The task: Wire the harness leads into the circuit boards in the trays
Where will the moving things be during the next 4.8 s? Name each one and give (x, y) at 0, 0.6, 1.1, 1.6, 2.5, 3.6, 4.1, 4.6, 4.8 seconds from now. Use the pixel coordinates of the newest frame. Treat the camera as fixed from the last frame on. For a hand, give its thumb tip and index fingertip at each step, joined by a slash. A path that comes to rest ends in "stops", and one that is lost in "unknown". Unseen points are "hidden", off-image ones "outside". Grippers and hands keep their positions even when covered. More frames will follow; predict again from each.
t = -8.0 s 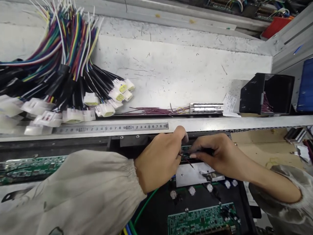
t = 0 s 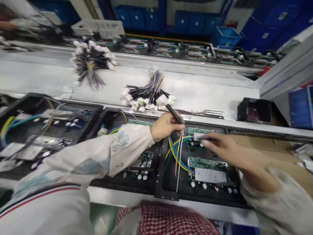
black-sleeved wire harness with white connector: (175, 116) (172, 106) (172, 107) (172, 106) (174, 107) stops
black tweezers: hidden (196, 127) (195, 129) (200, 147) (208, 126) (197, 128) (198, 126) (200, 133) (199, 132)
left hand: (185, 127)/(182, 124) (180, 115)/(179, 112) stops

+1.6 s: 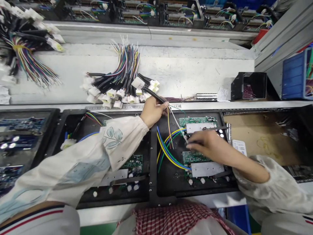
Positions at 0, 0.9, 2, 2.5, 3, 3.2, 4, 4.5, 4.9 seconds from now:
black-sleeved wire harness with white connector: (154, 95) (156, 97) (158, 98) (159, 98) (159, 99) (157, 98) (159, 98) (160, 100) (160, 101)
black tweezers: (195, 142) (201, 114) (189, 119) (190, 116) (193, 124) (191, 124) (186, 121) stops
right hand: (187, 137)/(187, 138) (194, 115)/(194, 115) (179, 119)/(181, 118) (180, 115)/(182, 115) (180, 128)/(182, 125) (179, 128)/(180, 128) (180, 123)/(182, 122) (180, 120)/(181, 119) (180, 120)/(181, 119)

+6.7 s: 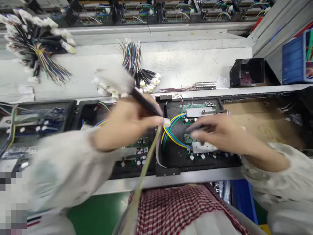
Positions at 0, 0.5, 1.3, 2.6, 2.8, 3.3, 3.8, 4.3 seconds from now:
black-sleeved wire harness with white connector: (146, 104) (169, 120) (160, 126) (158, 124) stops
black tweezers: (204, 128) (206, 142) (201, 138) (195, 140) (194, 150) (196, 141) stops
left hand: (165, 111)/(158, 108) (202, 138)/(188, 129) (180, 134)/(169, 130) (174, 129)/(167, 127) (173, 127)/(167, 125) stops
right hand: (188, 133)/(187, 130) (190, 151)/(194, 156) (192, 137)/(190, 135) (188, 141)/(188, 139) (189, 148)/(189, 145) (188, 141)/(189, 140) stops

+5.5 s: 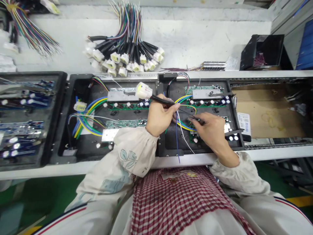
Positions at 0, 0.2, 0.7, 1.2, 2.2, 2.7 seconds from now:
black-sleeved wire harness with white connector: (162, 101) (162, 101) (162, 101) (164, 106) (171, 111) (180, 126)
black tweezers: (195, 118) (195, 118) (217, 140) (213, 114) (198, 119) (198, 121)
left hand: (180, 105)/(171, 104) (179, 105)/(171, 104) (181, 103)/(170, 103) (180, 105)/(171, 106) (180, 109)/(174, 112) (178, 126)/(176, 128)
right hand: (190, 119)/(190, 118) (190, 118)/(191, 118) (199, 137)/(198, 139) (204, 114)/(204, 113) (189, 119)/(189, 119) (192, 120)/(192, 116)

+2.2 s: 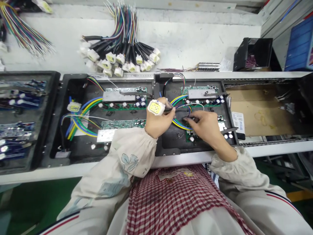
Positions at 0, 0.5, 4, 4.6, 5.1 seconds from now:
black-sleeved wire harness with white connector: (167, 110) (177, 126) outside stops
black tray with two circuit boards: (194, 113) (194, 113) (135, 117) (99, 121) (100, 120)
left hand: (176, 109)/(170, 112) (174, 126)/(172, 127) (48, 119)/(50, 92) (26, 122)/(26, 103) (21, 121)/(18, 102)
right hand: (186, 118)/(185, 118) (188, 120)/(188, 115) (181, 125)/(174, 116) (147, 128)/(143, 123) (154, 113)/(145, 121)

